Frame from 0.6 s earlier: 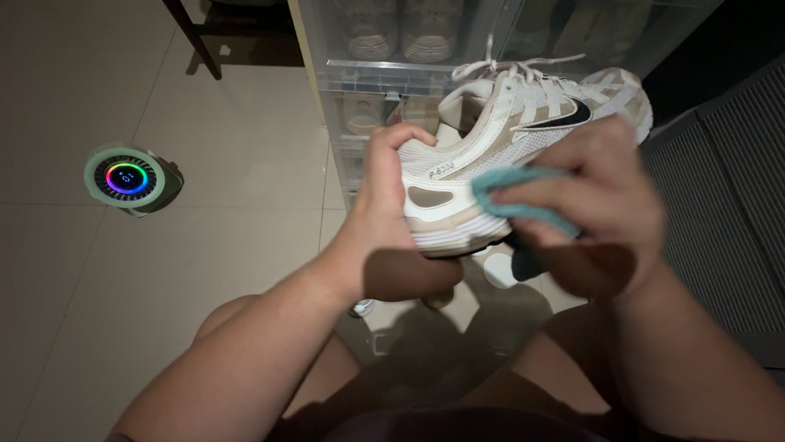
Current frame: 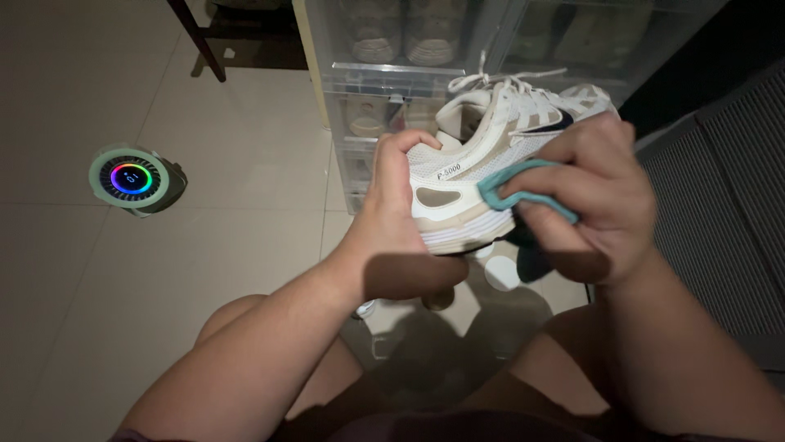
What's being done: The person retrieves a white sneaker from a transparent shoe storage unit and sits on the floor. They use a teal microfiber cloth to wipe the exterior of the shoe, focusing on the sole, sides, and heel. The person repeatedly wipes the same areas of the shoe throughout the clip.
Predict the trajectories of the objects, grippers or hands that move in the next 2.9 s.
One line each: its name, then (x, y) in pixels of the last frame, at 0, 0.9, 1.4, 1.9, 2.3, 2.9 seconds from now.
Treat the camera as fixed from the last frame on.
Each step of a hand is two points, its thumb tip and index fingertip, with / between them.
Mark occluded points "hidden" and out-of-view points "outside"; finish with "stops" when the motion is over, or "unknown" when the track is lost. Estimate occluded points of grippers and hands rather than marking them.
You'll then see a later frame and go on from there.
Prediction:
white and beige Nike sneaker: (505, 152) (523, 148) (503, 148) (501, 141) (489, 142) (466, 126)
teal microfiber cloth: (524, 199) (539, 197) (502, 190) (483, 188) (463, 207) (508, 189)
left hand: (459, 256)/(432, 140) (456, 258)/(431, 135) (456, 251)/(426, 133) (457, 251)/(427, 131) (456, 239)/(421, 131) (442, 228)/(386, 124)
right hand: (524, 208)/(510, 189) (537, 213)/(523, 185) (502, 217)/(488, 187) (489, 223)/(478, 189) (487, 236)/(464, 213) (531, 175)/(504, 151)

